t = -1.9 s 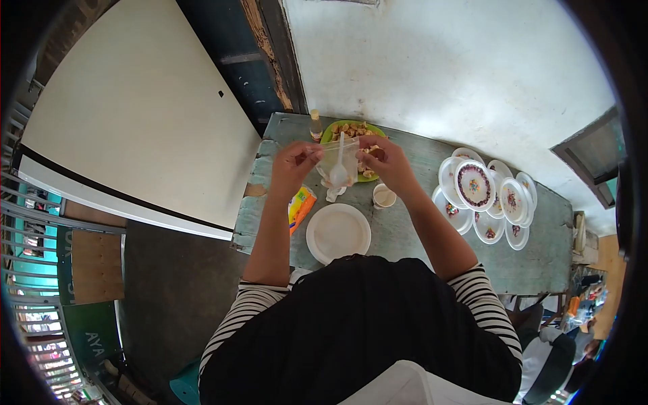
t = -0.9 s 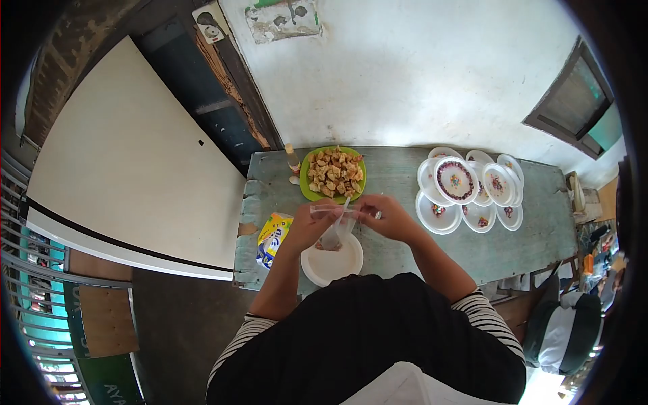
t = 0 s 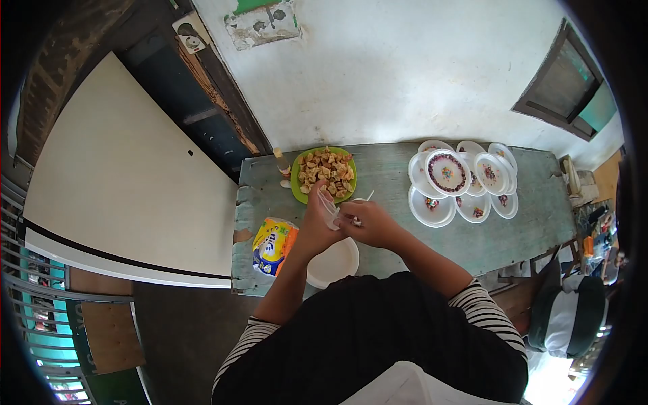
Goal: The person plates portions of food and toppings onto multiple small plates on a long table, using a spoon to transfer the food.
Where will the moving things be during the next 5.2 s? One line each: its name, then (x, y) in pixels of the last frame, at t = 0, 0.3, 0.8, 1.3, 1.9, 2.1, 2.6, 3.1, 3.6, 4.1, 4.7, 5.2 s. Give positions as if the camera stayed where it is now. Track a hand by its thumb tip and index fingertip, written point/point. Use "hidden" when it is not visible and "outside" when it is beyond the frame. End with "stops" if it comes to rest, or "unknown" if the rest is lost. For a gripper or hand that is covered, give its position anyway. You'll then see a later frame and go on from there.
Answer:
clear zip bag with colorful beads: (328, 211) (328, 215) (326, 217) (315, 218) (313, 223) (346, 207) (468, 194) (464, 216) (471, 232) (470, 235) (469, 235) (435, 246)
white plastic spoon: (342, 221) (333, 213) (333, 214) (325, 227) (337, 242) (415, 209) (525, 180) (520, 179) hidden hidden hidden hidden
left hand: (354, 227)/(324, 181) (346, 225)/(325, 187) (341, 225)/(327, 191) (338, 223)/(312, 198) (344, 214)/(304, 207) (376, 210)/(336, 184) (470, 182)/(464, 180) (469, 211)/(462, 215) (480, 229)/(475, 229) (477, 230)/(474, 231) (474, 231)/(467, 232) (436, 245)/(430, 246)
right hand: (341, 223)/(346, 219) (341, 213)/(342, 205) (340, 215)/(334, 204) (336, 234)/(327, 221) (364, 261)/(359, 255) (462, 213)/(459, 208) (499, 196)/(495, 192) (483, 204)/(483, 204) (487, 225)/(487, 222) (482, 225)/(484, 223) (482, 226)/(481, 224) (450, 240)/(449, 238)

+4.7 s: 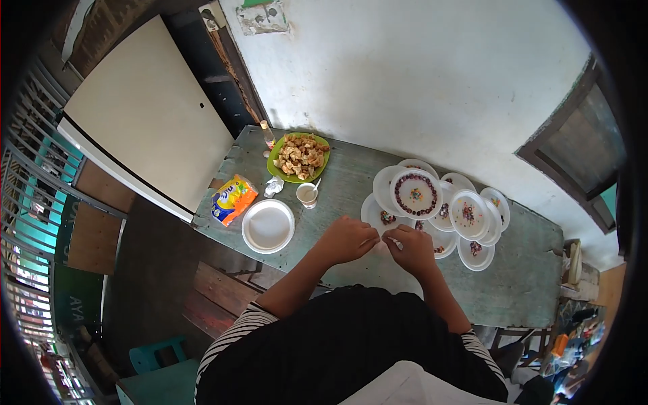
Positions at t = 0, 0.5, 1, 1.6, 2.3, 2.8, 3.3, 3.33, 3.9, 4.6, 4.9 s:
clear zip bag with colorful beads: (379, 249) (338, 243) (273, 222) (313, 238) (320, 238) (319, 238) (319, 238) (319, 238) (325, 242) (335, 168) (338, 155)
white plastic spoon: hidden hidden (305, 210) hidden hidden hidden (362, 259) (362, 259) hidden hidden hidden
crumpled white tissue: (274, 186) (274, 186) (274, 186) (276, 182) (254, 166) (258, 169) (247, 163) stops
yellow and orange tissue pack: (234, 199) (234, 199) (234, 199) (234, 199) (234, 199) (234, 199) (234, 199) (233, 200) (233, 198) (230, 196) (224, 189)
left hand: (376, 243)/(370, 241) (329, 237)/(324, 236) (250, 203)/(256, 201) (275, 196)/(281, 187) (251, 165)/(253, 161) (260, 166)/(256, 160) (237, 174)/(233, 162) (234, 177)/(230, 165) (228, 191)/(226, 182) (227, 195)/(225, 184) (230, 203)/(232, 200)
right hand: (389, 242)/(389, 240) (348, 240)/(347, 238) (276, 217)/(277, 216) (321, 231)/(324, 231) (335, 230)/(341, 223) (338, 230)/(342, 227) (328, 238)/(349, 221) (330, 240)/(350, 224) (333, 247)/(346, 244) (344, 161)/(350, 155) (333, 209)/(335, 212)

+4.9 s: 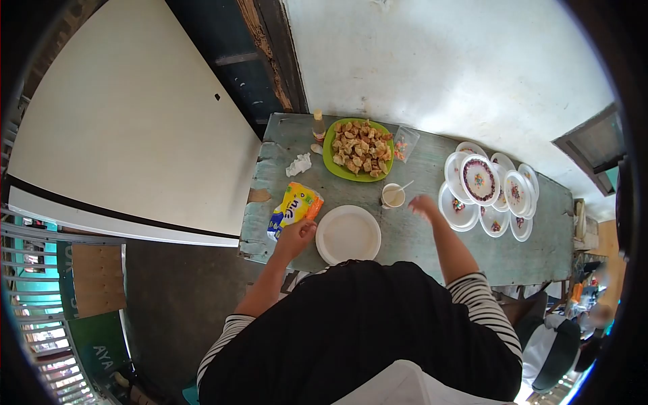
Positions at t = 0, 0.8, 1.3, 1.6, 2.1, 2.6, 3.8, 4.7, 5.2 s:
white plastic spoon: hidden (397, 255) (376, 232) (390, 223) (398, 188) (382, 204) (412, 219) (432, 242) (431, 241)
crumpled white tissue: (299, 165) (299, 165) (299, 165) (299, 165) (301, 162) (369, 201) (390, 210) (332, 226) (341, 220)
yellow and orange tissue pack: (296, 210) (293, 215) (299, 216) (283, 220) stops
empty white plate: (348, 236) (352, 213) stops
left hand: (312, 228)/(309, 222) (308, 214)/(303, 202) (284, 222)/(279, 212) (263, 220)/(261, 217) (311, 169)/(312, 160) (368, 197)/(370, 183) (395, 222)/(394, 207) (338, 230)/(329, 225) (343, 224)/(339, 219)
right hand: (409, 205)/(408, 206) (382, 225)/(382, 221) (392, 199)/(383, 216) (414, 207)/(409, 217) (427, 195)/(417, 193) (402, 208)/(393, 208) (425, 228)/(431, 232) (446, 248)/(444, 251) (447, 243)/(445, 246)

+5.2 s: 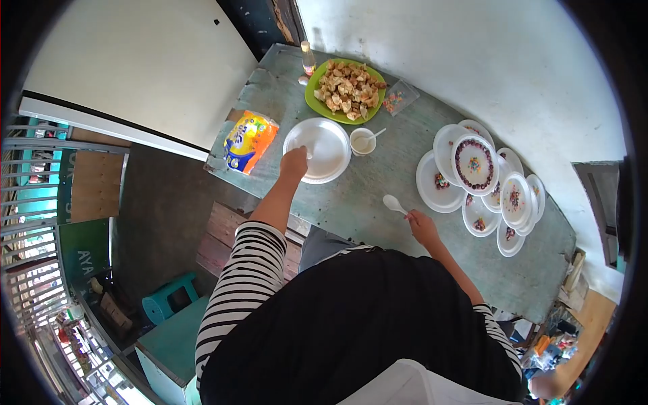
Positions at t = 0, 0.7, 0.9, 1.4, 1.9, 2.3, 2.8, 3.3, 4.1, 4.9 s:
white plastic spoon: (396, 207) (377, 191) (380, 193) (380, 193) (380, 193) (380, 193) (380, 193) (380, 193) (380, 193) (377, 189)
crumpled white tissue: (307, 155) (265, 142) (296, 156) (295, 137) (311, 139) (292, 143) (312, 169) (377, 173) (394, 184) (396, 190)
left hand: (305, 158)/(304, 153) (260, 133)/(261, 130) (293, 142)/(298, 140) (290, 128)/(299, 124) (276, 123)/(280, 118) (287, 141)/(291, 138) (288, 140)/(289, 133) (296, 139)/(300, 126) (291, 155)/(296, 142) (369, 182)/(373, 179)
right hand: (410, 215)/(408, 218) (380, 200)/(382, 192) (315, 179)/(318, 166) (297, 148)/(300, 123) (306, 142)/(309, 136) (294, 146)/(293, 141) (315, 174)/(309, 171) (375, 171)/(378, 168) (393, 186)/(393, 181) (387, 192)/(388, 187)

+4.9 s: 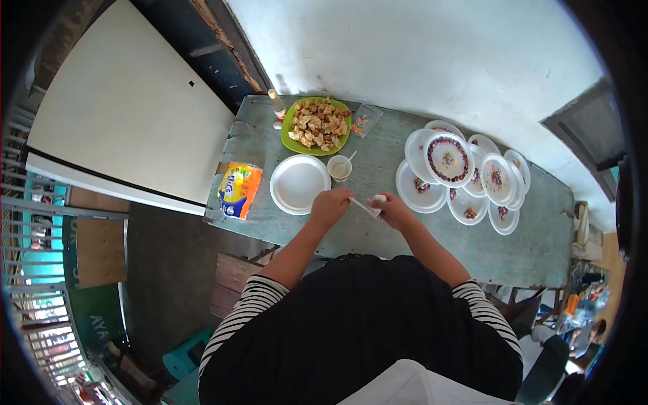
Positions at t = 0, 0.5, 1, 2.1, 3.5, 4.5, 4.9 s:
clear zip bag with colorful beads: (366, 120) (366, 120) (366, 120) (365, 126) (262, 200) (255, 148) (255, 148)
white plastic spoon: (361, 207) (330, 161) (333, 167) stops
crumpled white tissue: (378, 202) (389, 214) (394, 209) (356, 154) stops
left hand: (350, 200)/(353, 197) (340, 162)/(337, 157) (333, 162)/(324, 149) (282, 230)/(273, 221) (239, 187)/(238, 184) (236, 164)/(236, 156) (227, 174)/(227, 164)
right hand: (369, 206)/(370, 202) (384, 211)/(385, 206) (387, 205)/(386, 202) (377, 114)/(386, 112) (252, 183)/(252, 181) (329, 219)/(327, 217) (328, 205)/(326, 202)

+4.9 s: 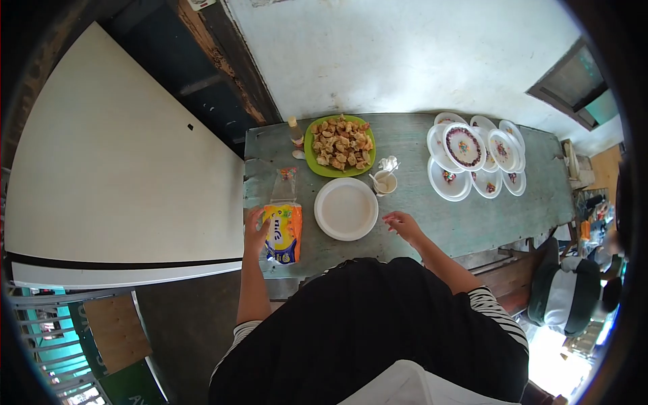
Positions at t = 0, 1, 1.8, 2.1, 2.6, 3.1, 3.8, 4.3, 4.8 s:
white plate with a ring of dark beads: (464, 147) (464, 147) (464, 147) (464, 147) (464, 147) (464, 147) (461, 144) (452, 136) (446, 136)
white plate with a bead cluster and scattered colorful beads: (502, 150) (502, 150) (502, 150) (502, 150) (502, 149) (502, 149) (512, 148) (521, 149) (504, 158)
left hand: (268, 220)/(263, 210) (337, 201)/(336, 195) (435, 168)/(427, 160) (435, 160)/(423, 152) (436, 154)/(427, 143) (451, 152)/(442, 149) (446, 146)/(438, 143) (434, 140)/(426, 137) (427, 144)/(422, 142)
right hand: (389, 221)/(384, 219) (465, 219)/(462, 215) (521, 176)/(519, 176) (512, 170)/(507, 174) (510, 168)/(507, 171) (508, 168)/(506, 169) (518, 167)/(516, 169) (525, 166)/(523, 168) (515, 176)/(514, 177)

